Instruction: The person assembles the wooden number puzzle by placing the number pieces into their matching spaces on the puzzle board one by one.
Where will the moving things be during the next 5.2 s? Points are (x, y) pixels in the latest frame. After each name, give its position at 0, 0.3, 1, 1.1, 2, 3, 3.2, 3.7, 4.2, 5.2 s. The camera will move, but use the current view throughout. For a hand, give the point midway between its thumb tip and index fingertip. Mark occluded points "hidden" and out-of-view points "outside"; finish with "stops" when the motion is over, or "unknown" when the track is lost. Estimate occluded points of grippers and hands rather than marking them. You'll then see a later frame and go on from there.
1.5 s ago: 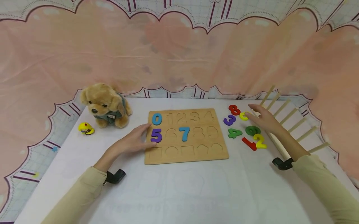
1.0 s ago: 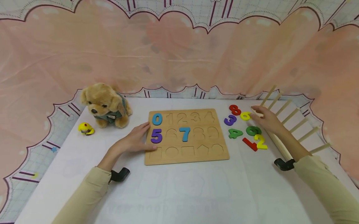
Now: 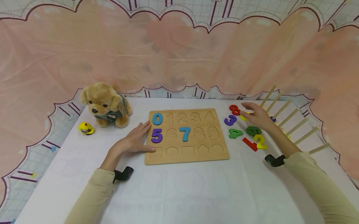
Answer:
red wooden number 8: (235, 110) (235, 110) (235, 110) (235, 110) (233, 110) (233, 110) (232, 109) (224, 107) (213, 117) (198, 134)
right hand: (237, 109) (236, 108) (234, 105) (233, 105) (228, 110) (229, 110) (228, 109) (219, 108) (207, 119) (192, 135)

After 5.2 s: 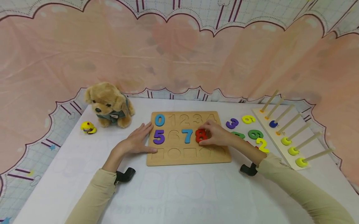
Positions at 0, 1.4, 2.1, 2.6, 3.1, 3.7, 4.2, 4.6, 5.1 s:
right hand: (195, 136) (204, 137) (248, 145) (248, 146) stops

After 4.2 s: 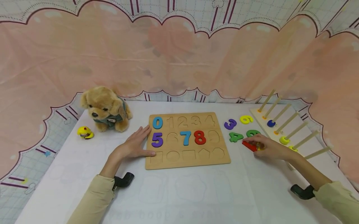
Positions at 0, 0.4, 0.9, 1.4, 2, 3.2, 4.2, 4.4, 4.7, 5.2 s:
red wooden number 1: (250, 146) (250, 146) (250, 147) (250, 147) (251, 149) (222, 135) (176, 118) (176, 118) (175, 118) (176, 114)
right hand: (244, 147) (246, 148) (245, 148) (245, 149) (246, 151) (217, 135) (171, 119) (170, 119) (169, 119) (171, 115)

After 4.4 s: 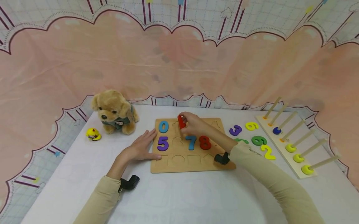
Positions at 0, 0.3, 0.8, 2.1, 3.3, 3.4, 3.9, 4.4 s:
right hand: (176, 123) (175, 123) (177, 119) (177, 115) (176, 117) (177, 116) (177, 113) (175, 115)

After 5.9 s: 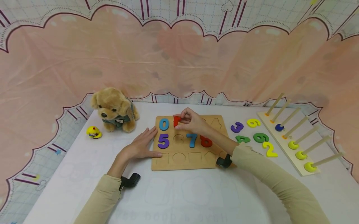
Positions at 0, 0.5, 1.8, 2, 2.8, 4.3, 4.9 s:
right hand: (175, 122) (175, 122) (172, 125) (171, 126) (190, 130) (261, 147) (259, 149)

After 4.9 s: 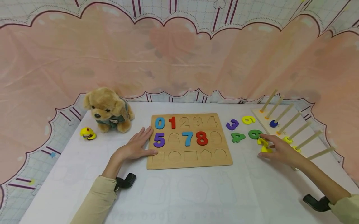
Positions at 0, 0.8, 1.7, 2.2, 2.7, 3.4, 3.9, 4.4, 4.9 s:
yellow wooden number 2: (264, 145) (263, 146) (262, 146) (262, 147) (263, 148) (261, 146) (244, 138) (227, 138) (212, 133)
right hand: (254, 145) (255, 148) (254, 146) (254, 148) (255, 149) (254, 147) (237, 140) (221, 139) (207, 134)

